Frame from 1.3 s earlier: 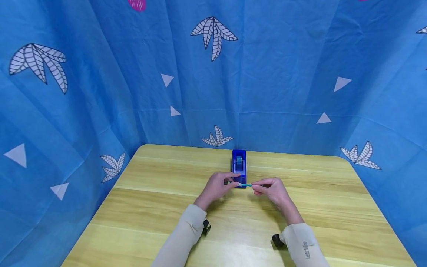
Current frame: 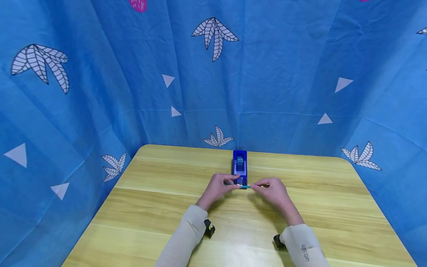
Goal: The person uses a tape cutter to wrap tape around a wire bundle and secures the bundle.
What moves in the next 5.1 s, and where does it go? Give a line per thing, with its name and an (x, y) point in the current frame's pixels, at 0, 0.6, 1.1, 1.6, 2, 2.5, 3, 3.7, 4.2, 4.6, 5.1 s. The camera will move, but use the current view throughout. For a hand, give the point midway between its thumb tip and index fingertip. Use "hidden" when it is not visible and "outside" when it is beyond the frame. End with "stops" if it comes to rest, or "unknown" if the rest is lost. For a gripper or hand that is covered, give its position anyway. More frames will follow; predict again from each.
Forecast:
right hand: (252, 186) (243, 182) (241, 181) (241, 182) (240, 184) (240, 182) (239, 183) (242, 182) (241, 184) stops

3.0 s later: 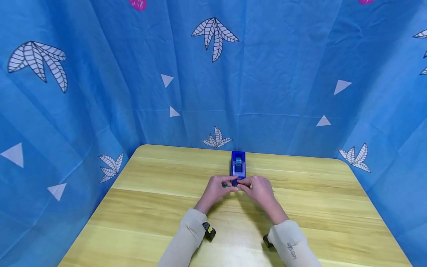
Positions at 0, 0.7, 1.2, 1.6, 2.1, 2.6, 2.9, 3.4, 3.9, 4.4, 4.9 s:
left hand: (240, 181) (233, 185) (233, 184) (233, 183) (233, 183) (233, 185) (234, 186) (234, 187) (235, 189) (234, 193) (234, 194)
right hand: (238, 183) (241, 183) (240, 184) (240, 185) (239, 187) (239, 189) (238, 189) (238, 190) (239, 191) (239, 193) (240, 195)

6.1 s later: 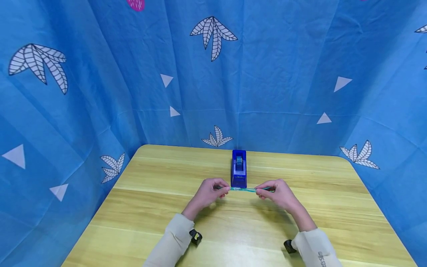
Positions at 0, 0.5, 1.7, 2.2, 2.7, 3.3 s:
green wire bundle: (244, 189) (243, 189) (237, 194) (237, 197) stops
left hand: (231, 188) (230, 186) (226, 192) stops
right hand: (257, 189) (256, 190) (251, 194) (250, 196) stops

